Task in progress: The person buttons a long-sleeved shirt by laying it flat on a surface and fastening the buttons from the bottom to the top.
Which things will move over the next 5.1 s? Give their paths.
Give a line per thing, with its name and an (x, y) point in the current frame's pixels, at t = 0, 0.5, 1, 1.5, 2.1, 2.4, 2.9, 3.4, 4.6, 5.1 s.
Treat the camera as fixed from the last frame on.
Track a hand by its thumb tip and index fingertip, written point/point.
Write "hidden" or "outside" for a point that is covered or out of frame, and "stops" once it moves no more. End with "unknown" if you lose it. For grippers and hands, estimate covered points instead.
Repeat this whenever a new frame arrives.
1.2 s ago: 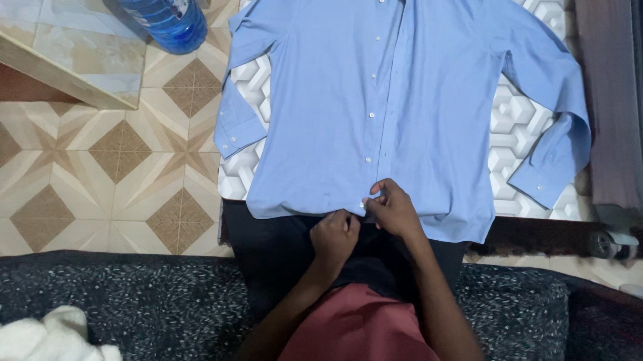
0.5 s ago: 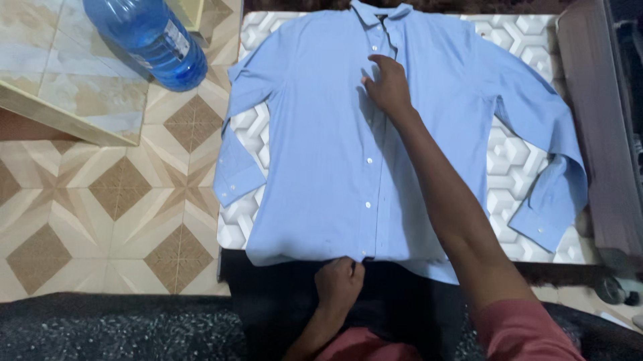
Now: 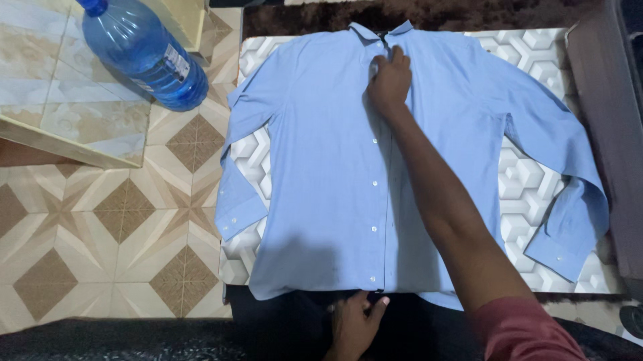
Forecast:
light blue long-sleeved shirt: (382, 160) (377, 164) (380, 163) (380, 157) (382, 160) (381, 152) (382, 168) (377, 173) (378, 175) (375, 189)
left hand: (385, 302)/(372, 296) (388, 312)/(379, 319) (382, 314)/(370, 321) (379, 315)/(365, 323) (378, 325)/(375, 329) (373, 322)/(367, 329) (374, 332)/(365, 335) (381, 354)/(373, 355) (358, 284)/(354, 282) (359, 281)/(354, 282)
right hand: (377, 77)/(376, 64) (388, 52)/(389, 39) (384, 90)/(392, 68) (399, 268)/(402, 258) (487, 283)/(512, 277) (500, 290)/(502, 289) (388, 290)/(397, 283) (376, 285)/(383, 279) (373, 282)/(372, 281) (369, 284)/(369, 279)

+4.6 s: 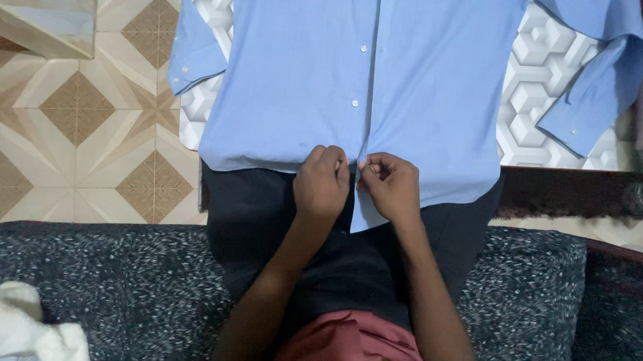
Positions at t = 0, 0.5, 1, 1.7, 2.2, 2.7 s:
light blue long-sleeved shirt: (374, 28) (369, 48) (371, 35) stops

